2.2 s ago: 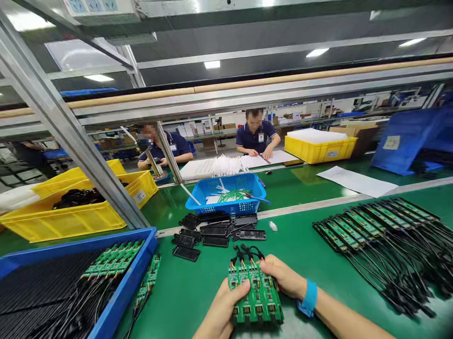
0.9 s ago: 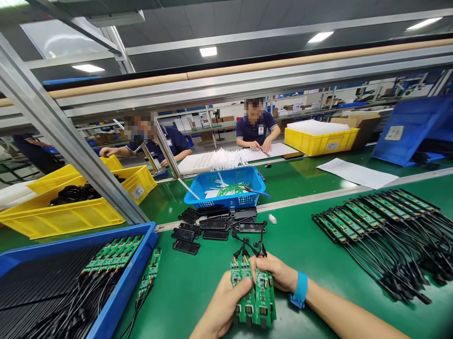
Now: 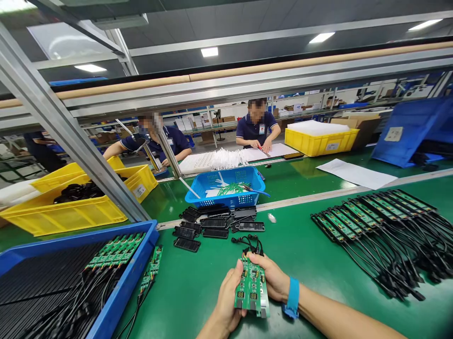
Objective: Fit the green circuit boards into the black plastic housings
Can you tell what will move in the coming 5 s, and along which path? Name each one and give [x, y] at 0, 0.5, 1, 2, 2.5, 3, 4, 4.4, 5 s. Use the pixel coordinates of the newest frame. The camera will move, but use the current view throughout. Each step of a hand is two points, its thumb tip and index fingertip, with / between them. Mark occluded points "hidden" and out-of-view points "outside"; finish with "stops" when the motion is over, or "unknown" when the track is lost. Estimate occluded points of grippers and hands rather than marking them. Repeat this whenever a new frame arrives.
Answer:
green circuit board panel with cables: [252, 286] [249, 280] [267, 301] [165, 266] stops
green circuit board panel with cables: [113, 252] [113, 252] [113, 252] [113, 252] [121, 253] [78, 211] [252, 281] [250, 277] [253, 287]
left hand: [243, 258]/[246, 278] [236, 258]/[245, 278] [239, 271]/[240, 238] [142, 319]/[136, 304] [131, 256]/[121, 252] [53, 227]/[54, 218] [248, 273]/[249, 260] [245, 268]/[251, 257] [252, 277]/[258, 263]
right hand: [247, 254]/[246, 262] [251, 247]/[251, 263] [251, 282]/[249, 293] [246, 272]/[237, 275] [245, 274]/[239, 277] [242, 262]/[237, 269] [255, 250]/[263, 265] [257, 240]/[257, 262] [257, 249]/[262, 270]

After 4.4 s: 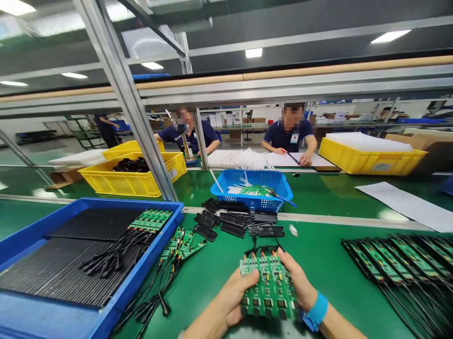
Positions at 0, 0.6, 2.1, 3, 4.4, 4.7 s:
green circuit board panel with cables: [268, 285] [270, 298] [267, 304] [265, 304] [269, 310] outside
left hand: [262, 274]/[269, 265] [269, 286]/[276, 274] [277, 297]/[278, 290] [263, 266]/[261, 294] [250, 271]/[251, 263] [262, 324]/[291, 307]
right hand: [279, 249]/[274, 272] [278, 259]/[279, 282] [265, 279]/[268, 285] [264, 269]/[266, 280] [269, 286]/[260, 287] outside

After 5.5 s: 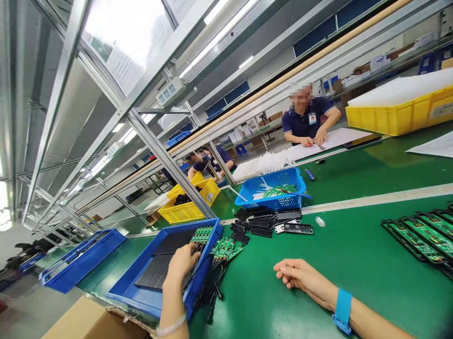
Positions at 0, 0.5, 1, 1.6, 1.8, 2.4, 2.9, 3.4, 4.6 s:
green circuit board panel with cables: [202, 235] [203, 232] [209, 203] [282, 267] [283, 272] [281, 272] [278, 274] [286, 281] [280, 280]
left hand: [198, 253]/[198, 249] [206, 238]/[203, 234] [195, 212]/[196, 207] [263, 248]/[277, 253] [278, 265]/[283, 260] [283, 267]/[286, 263] [277, 267]/[279, 265] [282, 270]/[286, 270] [272, 254]/[290, 276]
right hand: [277, 267]/[274, 272] [279, 266]/[277, 270] [283, 250]/[277, 264] [290, 241]/[300, 258] [287, 249]/[301, 270] [285, 254]/[300, 269] [282, 256]/[288, 269] [281, 253]/[285, 269] [278, 257]/[287, 272]

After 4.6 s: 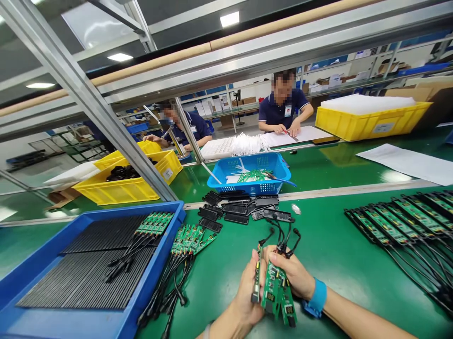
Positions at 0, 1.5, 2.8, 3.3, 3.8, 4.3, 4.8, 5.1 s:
green circuit board panel with cables: [275, 285] [197, 243] stops
single green circuit board with cable: hidden [214, 231] [271, 243] [270, 248] [272, 251] [260, 243] stops
black plastic housing: [236, 218] [236, 218] [272, 246] [271, 251] [273, 254] [260, 247] stops
left hand: [259, 251]/[276, 272] [214, 247]/[219, 239] [266, 240]/[257, 221] [273, 245]/[247, 224] [261, 237]/[258, 235] [261, 237]/[248, 230] stops
right hand: [269, 255]/[274, 268] [267, 267]/[254, 261] [286, 256]/[274, 240] [280, 259]/[272, 243] [277, 254]/[280, 268] [278, 258]/[287, 266] [284, 258]/[285, 256] [281, 257]/[285, 264]

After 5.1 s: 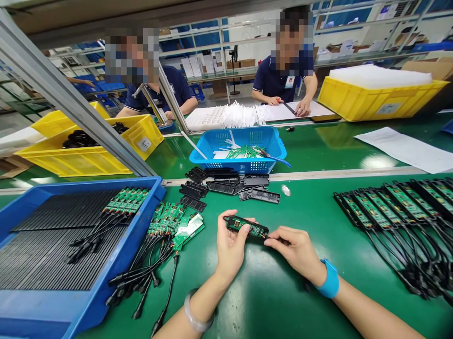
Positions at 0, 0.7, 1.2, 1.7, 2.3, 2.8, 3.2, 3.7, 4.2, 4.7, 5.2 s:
single green circuit board with cable: [247, 227] [249, 230] [247, 230] [248, 230] [261, 262] [262, 267] [257, 246] [262, 230] [318, 219] stops
black plastic housing: [247, 229] [249, 232] [247, 232] [248, 232] [261, 264] [262, 269] [258, 248] [262, 232] [318, 220] stops
single green circuit board with cable: hidden hidden hidden hidden hidden hidden hidden hidden hidden [175, 212] [288, 216]
left hand: [249, 223]/[236, 214] [250, 225]/[237, 215] [251, 226]/[237, 215] [251, 224]/[240, 209] [269, 259]/[270, 231] [267, 260]/[276, 237] [265, 238]/[257, 215] [263, 232]/[259, 217] [207, 221]/[202, 207] [178, 213]/[180, 206] [255, 199]/[261, 199]
right hand: [265, 240]/[268, 245] [266, 238]/[257, 225] [266, 237]/[264, 241] [262, 243]/[268, 248] [268, 247]/[261, 244] [266, 244]/[267, 251] [289, 187]/[288, 191] [270, 242]/[263, 218] unknown

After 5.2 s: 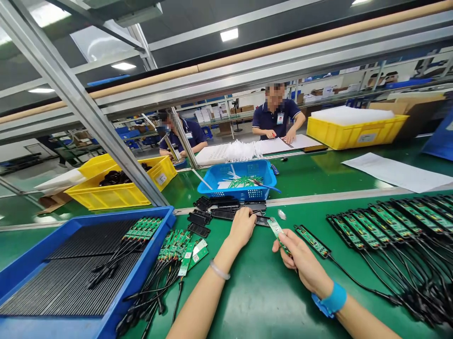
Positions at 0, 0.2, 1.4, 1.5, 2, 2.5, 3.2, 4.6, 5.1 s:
single green circuit board with cable: [279, 235] [273, 236] [253, 249] [251, 251] [251, 257] [244, 249] [246, 251] [247, 252] [261, 283]
black plastic housing: [260, 221] [255, 229] [256, 253] [254, 254] [253, 261] [246, 253] [247, 254] [249, 256] [262, 288]
left hand: [253, 223]/[259, 223] [252, 235]/[253, 232] [247, 245]/[242, 231] [252, 248]/[242, 232] [257, 252]/[243, 236] [246, 244]/[236, 236] [248, 246]/[239, 239] [249, 248]/[240, 236] [266, 283]/[267, 249]
right hand: [278, 233]/[276, 241] [274, 251]/[269, 237] [270, 263]/[262, 250] [268, 265]/[261, 252] [260, 263]/[251, 257] [260, 268]/[273, 277] [260, 262]/[266, 277] [261, 262]/[266, 272] [265, 266]/[258, 263]

